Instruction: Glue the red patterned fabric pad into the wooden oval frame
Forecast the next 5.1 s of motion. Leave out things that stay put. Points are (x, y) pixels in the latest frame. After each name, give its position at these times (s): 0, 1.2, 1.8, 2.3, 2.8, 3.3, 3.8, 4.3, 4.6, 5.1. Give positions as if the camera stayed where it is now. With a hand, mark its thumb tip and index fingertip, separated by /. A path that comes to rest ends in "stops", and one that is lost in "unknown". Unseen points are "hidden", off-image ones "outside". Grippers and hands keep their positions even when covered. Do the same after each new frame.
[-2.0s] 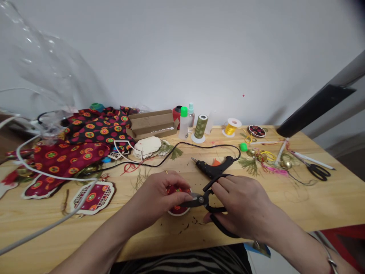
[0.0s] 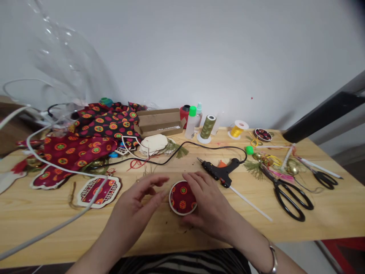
round wooden frame with red patterned fabric: (183, 198) (193, 197) (196, 200) (195, 193) (196, 197) (193, 193) (195, 198) (191, 192) (193, 195) (197, 184)
left hand: (167, 190)/(169, 184) (187, 196)/(193, 189) (196, 203)/(206, 190) (183, 191)/(187, 183) (189, 195)/(200, 189) (183, 187)/(184, 181) (193, 193)/(196, 189) (180, 180)/(184, 176) (185, 187)/(188, 181) (186, 183)/(190, 175)
right hand: (184, 223)/(184, 176) (206, 195)/(204, 191) (204, 195)/(203, 198) (204, 193)/(204, 193) (200, 199)/(200, 196) (206, 192)/(204, 193) (204, 194)/(203, 198) (203, 193)/(201, 192) (205, 193)/(203, 195) (208, 181)/(208, 186)

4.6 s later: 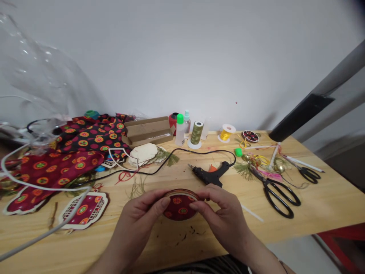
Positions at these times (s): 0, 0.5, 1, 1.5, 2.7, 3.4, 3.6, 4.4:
round wooden frame with red patterned fabric: (180, 205) (184, 192) (182, 193) (184, 199) stops
left hand: (172, 197)/(176, 191) (173, 193)/(178, 184) (172, 199)/(179, 186) (172, 201)/(181, 195) (177, 211)/(176, 185) (177, 211)/(177, 186) (176, 211)/(176, 186) (178, 214)/(174, 182)
right hand: (193, 202)/(191, 203) (196, 189)/(197, 193) (200, 189)/(197, 179) (197, 191)/(195, 193) (189, 218)/(193, 185) (192, 211)/(188, 185) (192, 211)/(187, 185) (216, 184)/(210, 166)

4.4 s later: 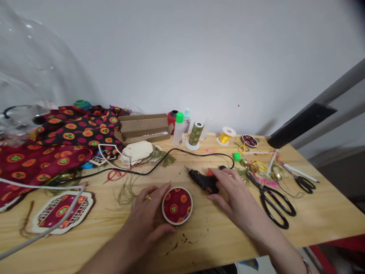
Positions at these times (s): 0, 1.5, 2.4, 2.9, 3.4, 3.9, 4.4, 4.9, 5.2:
black hot glue gun: (206, 181) (213, 174) stops
bundle of olive green threads: (126, 195) (131, 184) (180, 210) (181, 207) (181, 209) (180, 211) (180, 209) (181, 211) (174, 202)
left hand: (170, 220)/(168, 185) (136, 195)/(140, 194) (183, 209)/(183, 217) (183, 210)/(186, 218) (183, 212)/(186, 221) (183, 211)/(188, 221) (184, 209)/(186, 226) (185, 212)/(185, 222) (174, 207)/(178, 206)
right hand: (213, 190)/(208, 170) (203, 209)/(201, 202) (185, 208)/(184, 214) (189, 203)/(185, 211) (186, 208)/(183, 211) (185, 210)/(183, 215) (184, 208)/(184, 214) (186, 206)/(186, 213) (173, 231)/(179, 188)

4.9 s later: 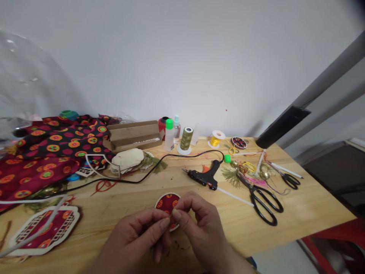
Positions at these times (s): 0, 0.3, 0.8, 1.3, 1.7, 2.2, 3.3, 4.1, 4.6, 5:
bundle of olive green threads: (171, 217) (164, 209) (140, 192) (145, 172) (112, 223) (143, 204) (113, 224) (113, 225) (144, 203) (143, 202)
left hand: (175, 218)/(176, 229) (165, 214)/(168, 212) (138, 200)/(139, 196) (146, 199)/(152, 196) (169, 205)/(178, 205) (140, 207)/(149, 191) (161, 221)/(164, 185) (162, 221)/(164, 190) (139, 208)/(142, 198) (137, 205)/(140, 208)
right hand: (177, 212)/(176, 219) (164, 238)/(169, 194) (165, 259)/(157, 248) (191, 199)/(187, 197) (188, 204)/(179, 192) (176, 241)/(182, 193) (176, 231)/(175, 190) (187, 211)/(188, 188) (189, 223)/(198, 242) (190, 224)/(200, 245)

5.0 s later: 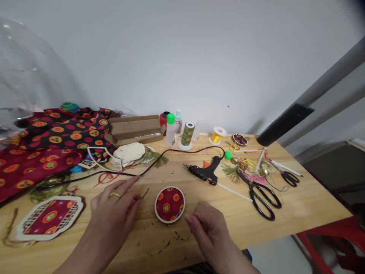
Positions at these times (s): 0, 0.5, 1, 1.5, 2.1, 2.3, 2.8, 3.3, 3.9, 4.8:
bundle of olive green threads: (144, 194) (164, 212) (165, 224) (166, 212) (164, 214) (150, 239) (140, 246) (141, 251) stops
thin red cord: (106, 177) (106, 177) (106, 177) (106, 177) (106, 177) (106, 177) (114, 178) (147, 197) (159, 195) (183, 203)
left hand: (138, 197)/(140, 200) (162, 215)/(162, 224) (174, 220)/(179, 218) (171, 212)/(173, 222) (162, 208)/(167, 215) (127, 187)/(130, 185) (113, 179)/(114, 182) (148, 188)/(147, 189) (162, 191)/(161, 194) (183, 198)/(185, 205)
right hand: (189, 216)/(199, 236) (171, 211)/(167, 207) (172, 216)/(167, 217) (175, 209)/(170, 208) (173, 214)/(167, 216) (162, 238)/(157, 242) (149, 231)/(138, 223) (174, 201)/(169, 190) (164, 218)/(165, 205) (186, 204)/(188, 205)

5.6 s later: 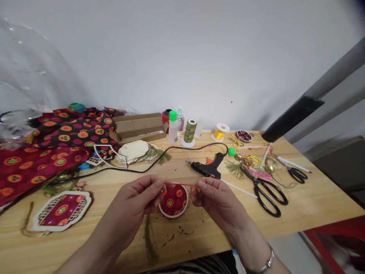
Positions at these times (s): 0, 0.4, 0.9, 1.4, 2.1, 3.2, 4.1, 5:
thin red cord: (180, 184) (167, 170) (190, 177) (185, 188) (175, 189) (182, 184) (173, 202) (193, 191)
left hand: (167, 181)/(169, 189) (120, 175)/(125, 165) (125, 170)/(127, 159) (184, 192)/(188, 184) (175, 182)/(173, 193) (161, 174)/(166, 175) (173, 192)/(177, 195) (144, 192)/(146, 192)
right hand: (200, 184)/(198, 191) (211, 174)/(209, 181) (203, 177)/(200, 185) (191, 185)/(188, 196) (184, 191)/(180, 207) (198, 186)/(196, 195) (172, 212)/(168, 188) (208, 188)/(205, 192)

